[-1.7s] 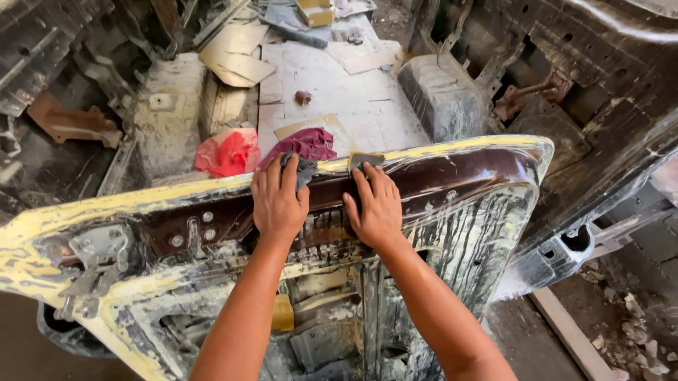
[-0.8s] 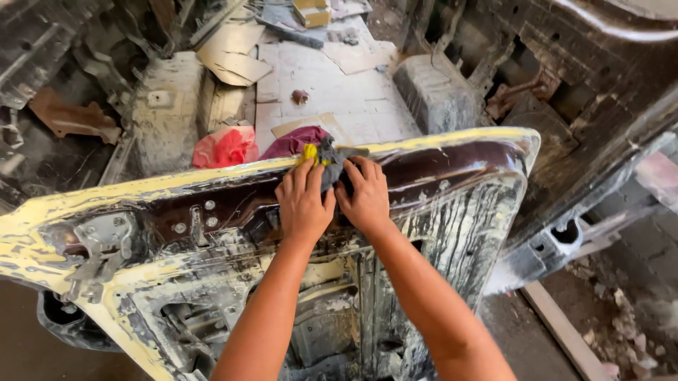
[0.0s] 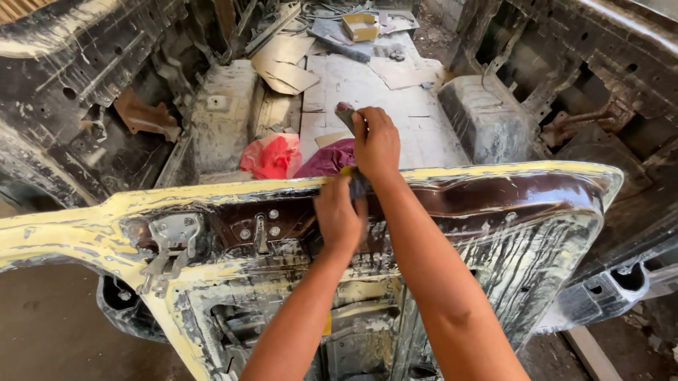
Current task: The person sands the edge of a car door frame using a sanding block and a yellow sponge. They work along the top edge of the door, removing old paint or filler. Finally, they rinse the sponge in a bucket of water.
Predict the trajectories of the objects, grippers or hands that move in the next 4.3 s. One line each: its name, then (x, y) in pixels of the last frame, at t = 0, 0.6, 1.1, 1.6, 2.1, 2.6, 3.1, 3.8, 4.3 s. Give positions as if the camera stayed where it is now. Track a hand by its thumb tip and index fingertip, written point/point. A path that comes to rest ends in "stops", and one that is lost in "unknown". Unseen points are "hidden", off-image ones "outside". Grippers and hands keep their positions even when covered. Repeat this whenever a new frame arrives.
yellow and grey sponge cloth: (353, 179) (368, 180) (369, 174) (370, 173) (372, 172) stops
dark grey sanding block: (349, 117) (413, 173) (407, 171) (409, 172) (398, 171) (401, 164) (404, 170) (430, 173) (412, 177)
left hand: (362, 199)/(350, 178) (372, 197)/(360, 164) (366, 188)/(360, 161) (370, 189)/(360, 159) (370, 186)/(360, 157) (373, 189)/(364, 159) stops
right hand: (355, 115)/(358, 118) (413, 193)/(414, 181) (388, 191)/(404, 171) (386, 205)/(401, 175) (380, 209)/(389, 176) (380, 204)/(387, 173) (385, 204)/(390, 179) (413, 203)/(425, 181) (403, 211)/(413, 180)

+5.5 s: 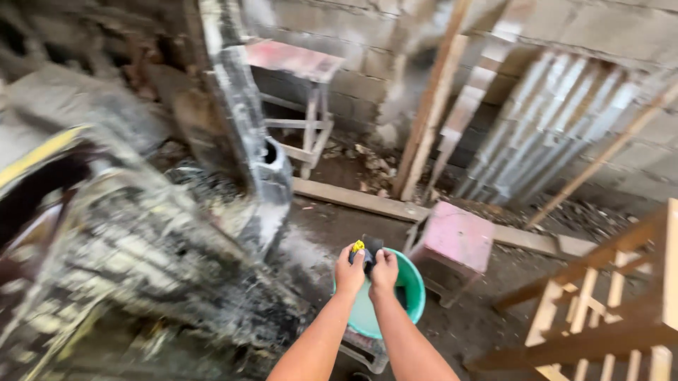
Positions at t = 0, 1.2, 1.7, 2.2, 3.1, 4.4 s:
yellow and grey sponge cloth: (357, 251) (375, 307) (369, 325) (368, 311) (370, 318) (368, 334)
dark grey sanding block: (373, 249) (391, 272) (397, 299) stops
left hand: (360, 251)/(356, 244) (372, 318)/(374, 314) (365, 326)/(359, 327) (363, 309)/(359, 308) (370, 329)/(367, 326) (386, 363)/(386, 364)
right hand: (381, 250)/(379, 249) (381, 289)/(393, 293) (378, 315)/(385, 315) (372, 311)/(376, 310) (378, 319)/(385, 321) (382, 318)/(383, 322)

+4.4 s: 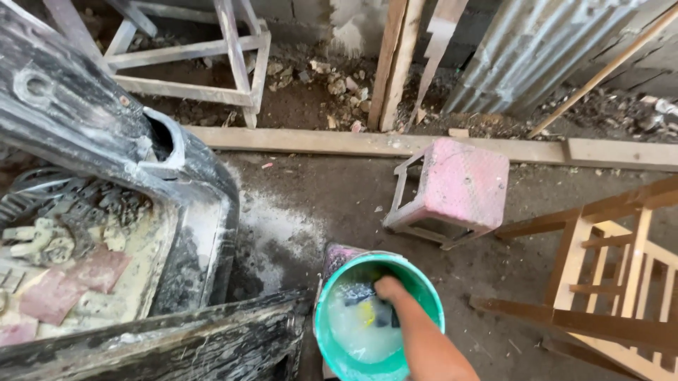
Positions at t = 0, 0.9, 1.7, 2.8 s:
yellow and grey sponge cloth: (363, 302) (369, 283) (364, 276) (361, 288)
left hand: (394, 370)/(394, 367) (354, 280)/(344, 276) (354, 283)/(342, 274) (358, 285)/(351, 281)

